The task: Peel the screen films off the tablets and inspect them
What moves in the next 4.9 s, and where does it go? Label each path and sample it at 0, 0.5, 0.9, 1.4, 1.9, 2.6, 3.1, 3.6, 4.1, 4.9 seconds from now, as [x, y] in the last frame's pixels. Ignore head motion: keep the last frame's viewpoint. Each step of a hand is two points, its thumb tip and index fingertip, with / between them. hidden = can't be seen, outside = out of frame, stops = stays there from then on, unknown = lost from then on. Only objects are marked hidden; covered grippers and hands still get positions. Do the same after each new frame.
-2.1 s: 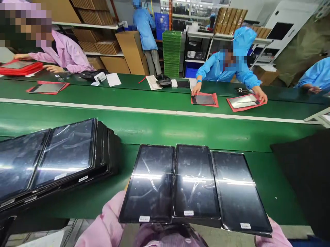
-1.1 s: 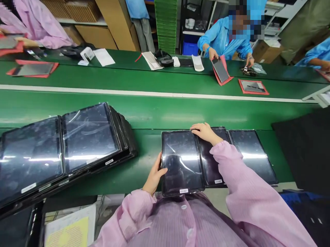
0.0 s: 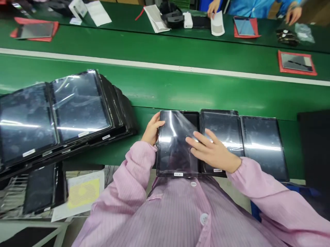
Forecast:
grey tablet in clear film: [263, 148] [263, 148] [263, 148] [263, 148] [263, 148] [263, 148] [263, 148] [263, 148] [263, 148] [271, 147]
left hand: [165, 122]/[163, 112] [164, 120]/[158, 112] [208, 156]/[214, 152] [204, 157]/[206, 159] [195, 132]/[207, 118] [203, 149]/[210, 149] [248, 184]/[248, 168] [257, 158]/[251, 162] unknown
right hand: [194, 150]/[190, 153] [197, 156]/[192, 151] [230, 110]/[227, 108] [273, 168]/[261, 169] [240, 147]/[235, 149] [242, 166]/[236, 167] [264, 117]/[257, 114] [297, 132]/[290, 126] [295, 135]/[281, 134] [276, 140]/[274, 137]

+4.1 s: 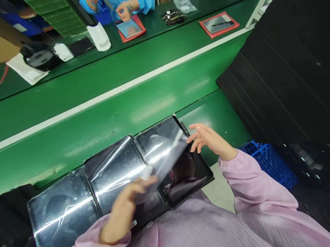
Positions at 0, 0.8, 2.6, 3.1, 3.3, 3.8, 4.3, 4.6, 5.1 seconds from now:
grey tablet in clear film: [63, 213] [63, 213] hidden hidden outside hidden hidden hidden hidden
grey tablet in clear film: [118, 177] [118, 177] hidden hidden hidden outside outside outside hidden
right hand: [191, 129]/[189, 128] [180, 145]/[187, 135] unknown

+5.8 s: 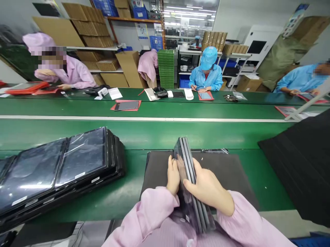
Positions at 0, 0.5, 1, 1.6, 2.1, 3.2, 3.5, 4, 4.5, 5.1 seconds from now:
grey tablet in clear film: [188, 185] [180, 181] [178, 177] [177, 175] [177, 173] [178, 177] [178, 178] [180, 180] [183, 172] [187, 183]
grey tablet in clear film: [195, 184] [185, 181] [182, 176] [181, 174] [181, 173] [182, 176] [183, 177] [184, 179] [189, 171] [193, 182]
grey tablet in clear film: [200, 183] [189, 180] [186, 175] [185, 173] [185, 172] [186, 175] [187, 176] [188, 178] [194, 171] [198, 182]
left hand: [174, 155]/[176, 155] [177, 142]/[176, 137] [175, 143]/[175, 138] [175, 144]/[174, 139] [176, 149]/[175, 137] [178, 150]/[175, 136] [179, 150]/[176, 137] [178, 149]/[175, 136] [179, 170]/[182, 150] [178, 140]/[186, 133]
right hand: [189, 179]/[188, 159] [182, 143]/[181, 139] [180, 142]/[180, 139] [179, 144]/[178, 140] [179, 150]/[177, 139] [178, 144]/[178, 139] [178, 148]/[178, 138] [179, 149]/[181, 134] [199, 169]/[199, 148] [196, 142]/[185, 131]

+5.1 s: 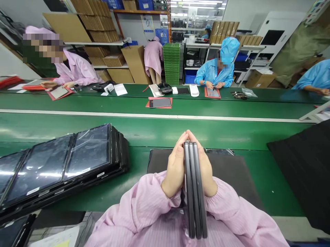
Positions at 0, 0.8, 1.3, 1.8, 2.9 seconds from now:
grey tablet in clear film: [189, 189] [185, 172] [180, 173] [188, 171] [193, 194]
grey tablet in clear film: [194, 189] [190, 172] [185, 173] [193, 171] [199, 194]
grey tablet in clear film: [200, 189] [196, 172] [191, 173] [198, 172] [204, 194]
left hand: [180, 142]/[188, 134] [177, 133]/[185, 128] [175, 132]/[184, 128] [183, 150]/[186, 131] [185, 141]/[186, 131]
right hand: [199, 145]/[188, 132] [194, 135]/[183, 127] [191, 135]/[181, 126] [196, 154]/[197, 134] [200, 149]/[195, 135]

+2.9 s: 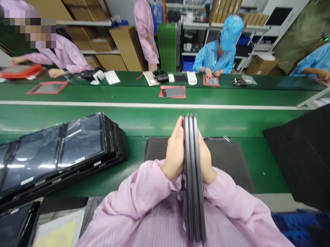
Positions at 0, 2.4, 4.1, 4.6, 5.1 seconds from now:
grey tablet in clear film: [194, 178] hidden [179, 152] [180, 156] [169, 152]
grey tablet in clear film: [200, 178] [187, 154] [226, 162] stops
left hand: [180, 127]/[182, 118] [166, 180]/[165, 162] [166, 167]/[167, 156] [163, 172]/[162, 161] [153, 166]/[150, 166]
right hand: [196, 135]/[191, 122] [178, 190]/[178, 191] unknown

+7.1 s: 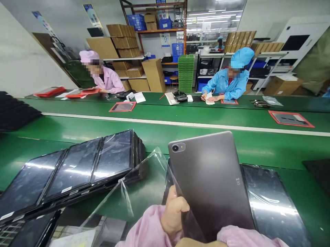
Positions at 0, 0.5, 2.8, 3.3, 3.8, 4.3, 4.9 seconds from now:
grey tablet in clear film: [210, 189] [217, 155] [300, 163] [301, 167] [280, 162] stops
grey tablet in clear film: [227, 192] [227, 192] [323, 211] [325, 202] [295, 192] stops
grey tablet in clear film: [271, 204] [271, 204] outside outside [326, 239] [287, 216] [287, 216]
black foam tray: [170, 185] [170, 185] outside [329, 213] [293, 192] stops
clear screen film: hidden hidden hidden hidden [182, 191] [183, 190] [174, 194]
left hand: [187, 207]/[189, 189] [211, 207]/[211, 174] [305, 152]/[299, 150] [284, 158]/[278, 148] [168, 183]/[162, 173] [169, 194]/[161, 181] [171, 178]/[165, 165]
right hand: outside [204, 188]/[206, 166] outside unknown

